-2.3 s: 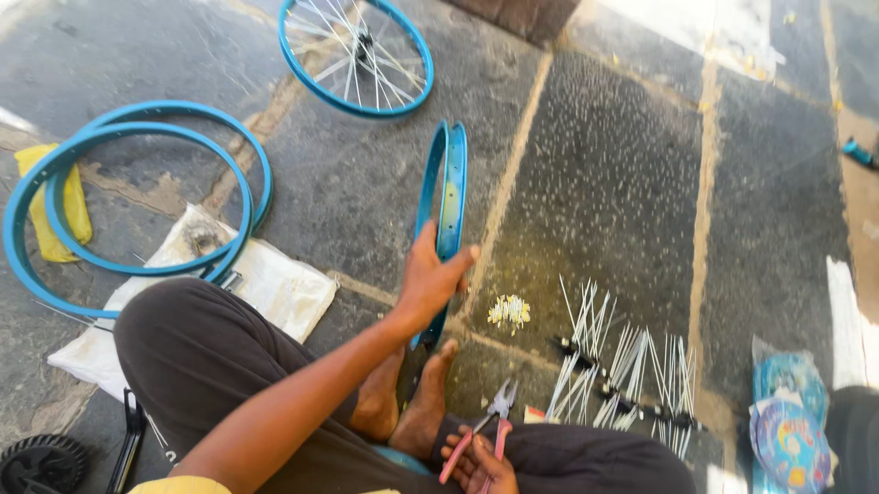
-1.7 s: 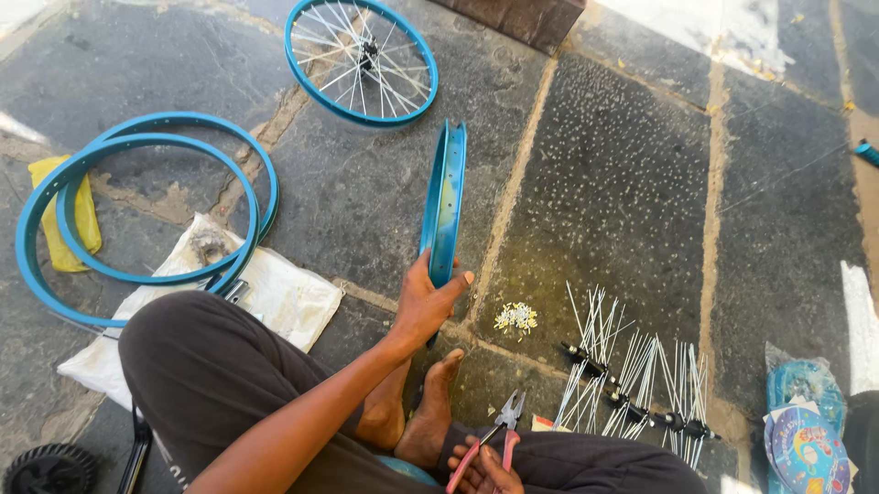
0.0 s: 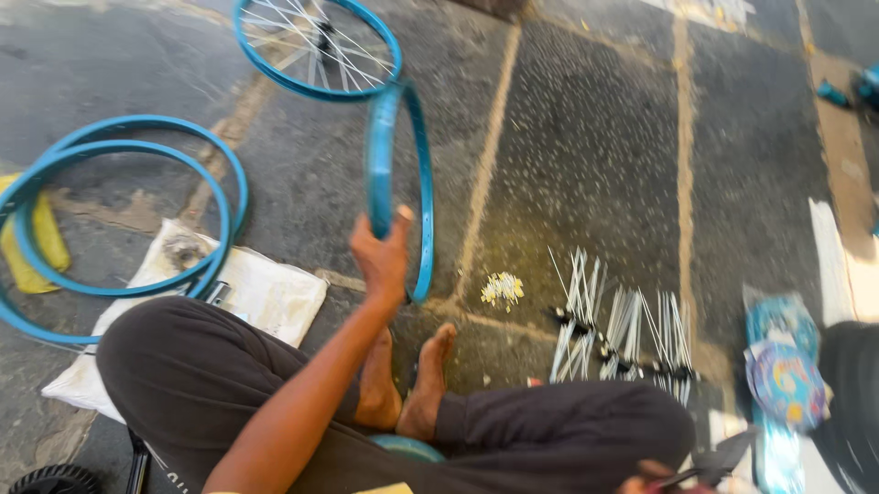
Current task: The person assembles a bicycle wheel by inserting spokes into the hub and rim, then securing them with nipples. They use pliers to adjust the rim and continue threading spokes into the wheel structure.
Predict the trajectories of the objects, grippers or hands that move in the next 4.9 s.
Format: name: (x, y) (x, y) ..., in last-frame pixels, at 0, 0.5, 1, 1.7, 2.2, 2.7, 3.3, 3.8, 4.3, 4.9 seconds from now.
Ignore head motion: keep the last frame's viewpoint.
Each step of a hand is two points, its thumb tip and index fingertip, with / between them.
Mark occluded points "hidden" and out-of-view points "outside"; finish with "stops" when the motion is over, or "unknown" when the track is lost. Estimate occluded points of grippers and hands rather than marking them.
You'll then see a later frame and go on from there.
blue wheel rim: (400, 192) (373, 199) (401, 230) stops
red-handled pliers: (694, 469) (480, 488) (463, 492) (463, 492) hidden hidden hidden hidden hidden hidden
black hub with spokes: (577, 324) (577, 324) (573, 348) (579, 342) (674, 295) (551, 301) (512, 314) (508, 339) (511, 341) (516, 325)
left hand: (405, 210)/(387, 230) (316, 255)/(318, 269) (306, 298)/(300, 301) (254, 381)/(252, 374) (599, 339)/(655, 291) (607, 240)/(579, 246) (545, 200)/(549, 167) (518, 207)/(488, 255) (528, 209)/(517, 247) (536, 196)/(532, 243)
right hand: (493, 467)/(479, 464) outside (508, 387)/(551, 396) (530, 385)/(537, 385) (627, 353)/(629, 324) (615, 292)/(595, 245) (530, 278)/(541, 273) (513, 307)/(515, 301) (528, 292)/(523, 319) (541, 278)/(539, 300)

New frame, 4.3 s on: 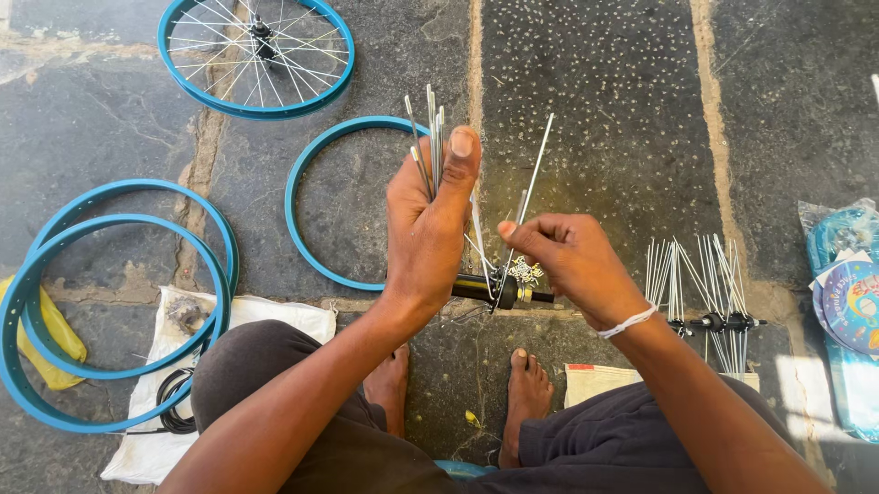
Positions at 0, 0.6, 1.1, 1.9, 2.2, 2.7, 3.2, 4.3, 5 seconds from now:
black hub with spokes: (477, 288) (477, 265) (470, 258) (468, 261) (463, 215) (457, 205) (453, 259) (450, 201) (439, 242)
left hand: (456, 144)/(466, 187) (446, 128)/(471, 179) (404, 121)/(457, 172) (509, 152)/(497, 199) (434, 125)/(452, 140) (388, 89)/(429, 116) (435, 111)/(470, 173) (363, 78)/(425, 119) (436, 116)/(467, 164)
right hand: (507, 229)/(513, 257) (519, 210)/(526, 233) (531, 264)/(512, 233) (518, 259)/(510, 233) (460, 269)/(480, 265) (467, 242)/(478, 244) (460, 309)/(445, 293) (451, 231)/(472, 228) (483, 264)/(460, 244)

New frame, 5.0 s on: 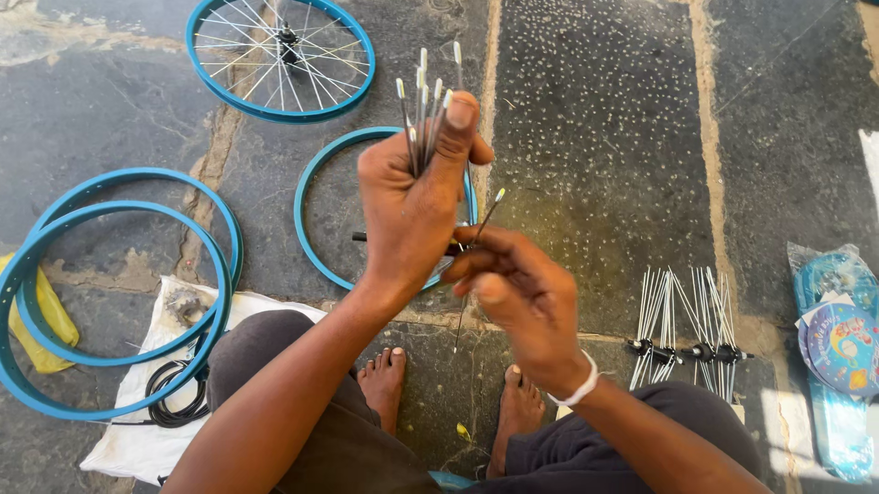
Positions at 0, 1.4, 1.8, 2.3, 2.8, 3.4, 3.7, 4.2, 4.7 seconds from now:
blue wheel rim: (385, 211) (385, 211) (385, 211) (376, 199) (309, 249) (361, 272) (397, 259) (407, 256) (426, 260)
black hub with spokes: (446, 246) (478, 297) (500, 326) (542, 310) (499, 306) (474, 342) (461, 338) (453, 331) (454, 325)
left hand: (458, 123)/(479, 172) (484, 159)/(474, 213) (407, 160)/(386, 181) (332, 270)/(313, 276) (430, 257)/(409, 255) (432, 296)/(405, 272) (449, 310)/(426, 281) (458, 315)/(441, 289) (464, 323)/(445, 308)
right hand: (490, 266)/(468, 247) (512, 246)/(493, 275) (554, 260)/(540, 296) (594, 262)/(577, 292) (537, 248)/(524, 280) (473, 282)/(476, 316) (452, 281)/(460, 314) (451, 288)/(438, 315) (442, 284)/(435, 316)

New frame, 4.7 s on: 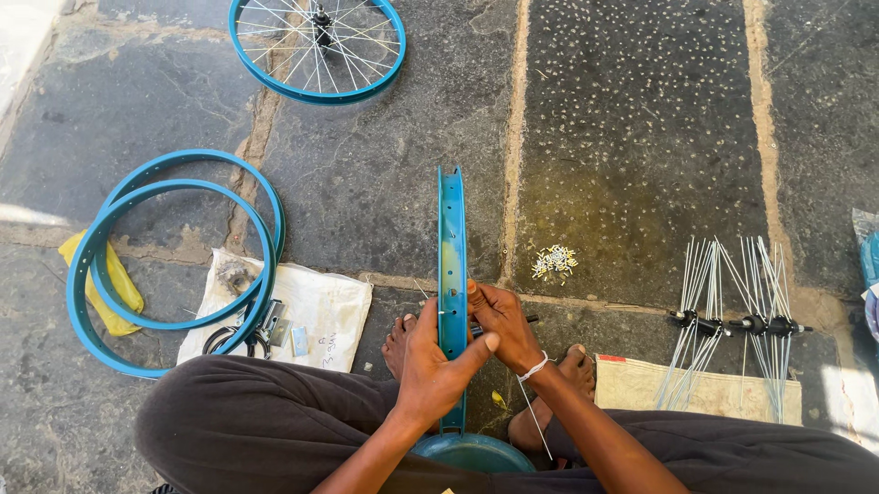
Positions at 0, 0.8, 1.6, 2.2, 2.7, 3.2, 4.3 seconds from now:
blue wheel rim: (452, 295) (456, 289) (448, 286) (433, 294) (429, 308) (421, 318) (427, 322)
black hub with spokes: (479, 327) (479, 319) (464, 305) (435, 310) (426, 315) (422, 320) (428, 322)
small metal spoke nipple: hidden hidden hidden hidden (493, 236) (488, 238) (451, 255)
left hand: (490, 335)/(471, 314) (476, 329)/(489, 323) (478, 323)/(487, 316) (479, 322)/(485, 320) (493, 339)/(499, 336) (495, 348)/(502, 340) (500, 357)/(515, 349)
right hand: (469, 285)/(460, 313) (563, 283)/(566, 283) (567, 286)/(572, 283) (570, 290)/(578, 294) (503, 240)/(496, 230) (496, 243)/(483, 225) (432, 277)/(457, 250)

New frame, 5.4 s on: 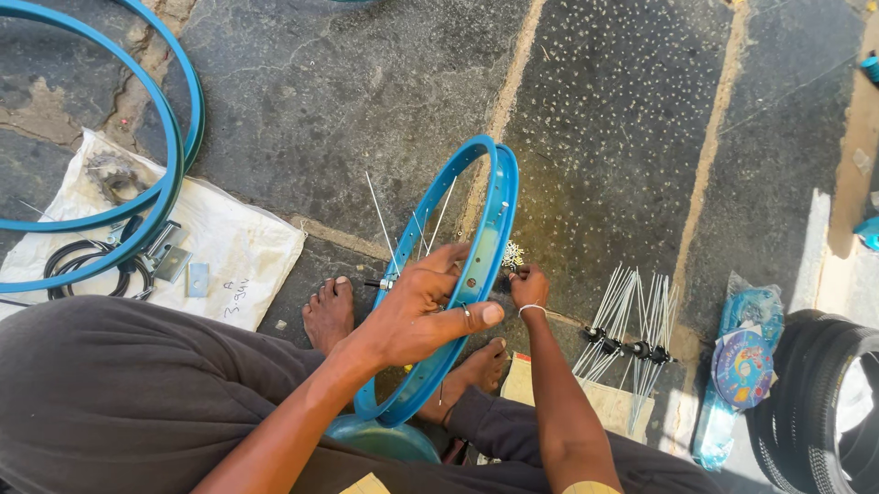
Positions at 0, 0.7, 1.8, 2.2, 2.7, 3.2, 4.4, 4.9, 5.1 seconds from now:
blue wheel rim: (438, 281) (445, 270) (437, 283) (437, 284) (438, 284) (437, 277) (447, 263) (472, 203) (475, 209)
black hub with spokes: (409, 288) (407, 284) (401, 294) (401, 293) (401, 293) (399, 289) (441, 245) (480, 179) (476, 195)
small metal spoke nipple: (504, 193) (502, 181) (525, 199) (526, 200) (531, 205) (518, 194) (515, 146) (567, 72) (566, 79)
small metal spoke nipple: hidden (559, 205) (513, 305) (509, 302) (509, 308) (488, 295) (478, 208) (500, 144) (510, 115)
left hand: (492, 318)/(484, 309) (506, 289)/(492, 290) (529, 310)/(495, 313) (527, 311)/(502, 313) (527, 314)/(498, 316) (515, 293)/(505, 283) (506, 226)/(472, 208) (445, 259)/(430, 228) (451, 256)/(431, 223)
right hand: (510, 268)/(518, 265) (569, 212)/(567, 200) (526, 311)/(518, 299) (521, 319)/(515, 300) (519, 322)/(524, 307) (489, 321)/(487, 280) (425, 270)/(437, 265) (431, 250)/(439, 217) (434, 260)/(425, 238)

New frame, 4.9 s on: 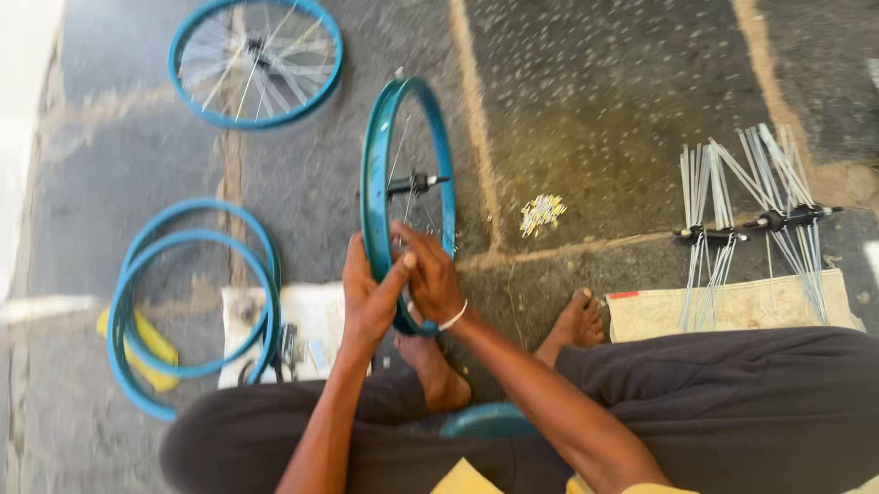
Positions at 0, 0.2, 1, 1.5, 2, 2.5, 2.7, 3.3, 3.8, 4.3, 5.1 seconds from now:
blue wheel rim: (408, 206) (412, 209) (423, 212) (410, 208) (420, 222) (405, 226) (390, 240) (406, 235) (401, 240) (390, 247) (391, 254)
black hub with spokes: (405, 185) (411, 198) (423, 209) (417, 202) (418, 216) (408, 227) (399, 242) (400, 246) (384, 254) (371, 259) (372, 266)
small metal spoke nipple: (400, 74) (404, 78) (421, 91) (403, 81) (407, 91) (412, 101) (382, 116) (394, 116) (384, 123) (366, 131) (365, 138)
small metal spoke nipple: (394, 154) (384, 131) (396, 133) (379, 121) (392, 119) (405, 118) (377, 132) (393, 136) (389, 141) (374, 148) (376, 153)
small metal spoke nipple: hidden hidden hidden hidden hidden hidden hidden hidden hidden (397, 228) (378, 240)
left hand: (410, 257)/(391, 242) (411, 253)/(385, 238) (424, 259)/(398, 247) (418, 250)/(396, 231) (430, 268)/(417, 220) (418, 270)/(404, 244) (414, 272)/(397, 253) (431, 268)/(416, 250) (429, 270)/(416, 252) (422, 270)/(413, 238) (429, 268)/(415, 239)
right hand: (402, 256)/(400, 229) (409, 262)/(399, 250) (427, 228)/(435, 242) (431, 233)/(423, 213) (422, 236)/(413, 228) (469, 227)/(467, 219) (537, 241)/(544, 238) (561, 231)/(568, 233) (548, 249)/(555, 245) (407, 231)/(398, 218) (389, 245)/(370, 236)

